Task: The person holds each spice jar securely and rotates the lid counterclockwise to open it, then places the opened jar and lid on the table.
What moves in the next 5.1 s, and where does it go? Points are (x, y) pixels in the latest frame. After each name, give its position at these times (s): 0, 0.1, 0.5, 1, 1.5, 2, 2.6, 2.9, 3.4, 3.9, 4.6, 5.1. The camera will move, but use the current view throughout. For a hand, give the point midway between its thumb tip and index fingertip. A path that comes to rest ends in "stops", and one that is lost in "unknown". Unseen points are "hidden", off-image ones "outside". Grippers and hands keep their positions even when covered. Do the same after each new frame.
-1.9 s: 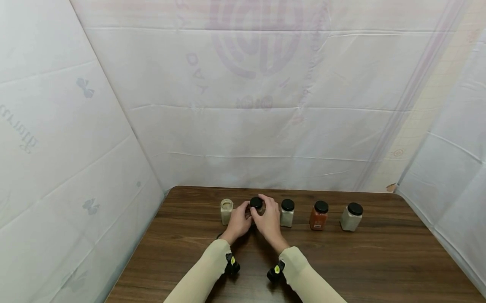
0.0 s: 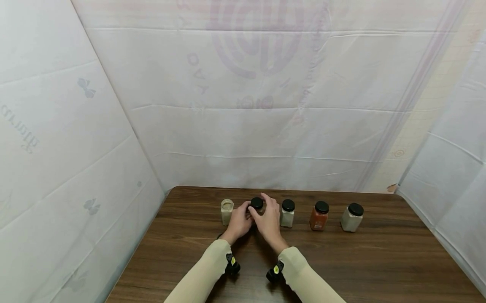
black jar lid with white liner: (257, 203) (257, 203) (257, 203) (257, 202) (257, 202) (256, 201) (257, 200) (257, 200) (258, 200) (259, 202) (263, 204) (265, 208)
right hand: (249, 200) (249, 201) (249, 201) (250, 201) (249, 202) (249, 201) (250, 200) (250, 200) (251, 200) (253, 202) (255, 204) (257, 208)

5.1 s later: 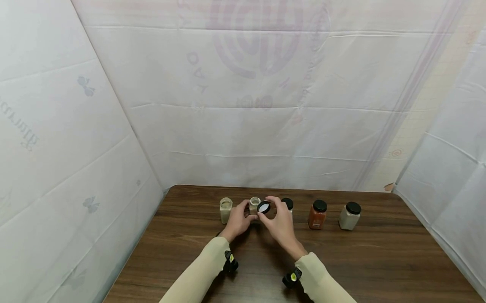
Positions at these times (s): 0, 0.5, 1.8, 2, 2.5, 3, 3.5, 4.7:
black jar lid with white liner: (264, 207) (267, 211) (261, 231) (259, 233) (257, 237) (256, 238) stops
right hand: (256, 206) (259, 211) (254, 231) (251, 232) (249, 236) (247, 239) stops

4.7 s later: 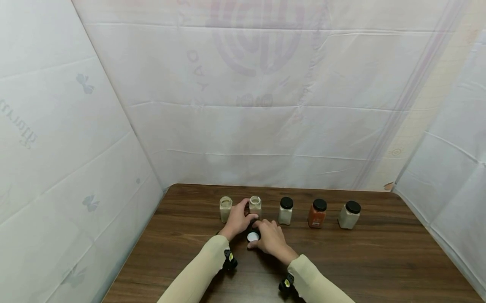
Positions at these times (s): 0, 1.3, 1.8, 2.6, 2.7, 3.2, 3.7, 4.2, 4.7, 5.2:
left hand: (250, 208) (248, 207) (248, 207) (248, 204) (248, 204) (247, 199) (250, 196) (255, 199) (265, 206) (273, 207)
right hand: (243, 238) (253, 231) (254, 231) (259, 227) (260, 228) (267, 226) (278, 213) (283, 209) (285, 204) (285, 201)

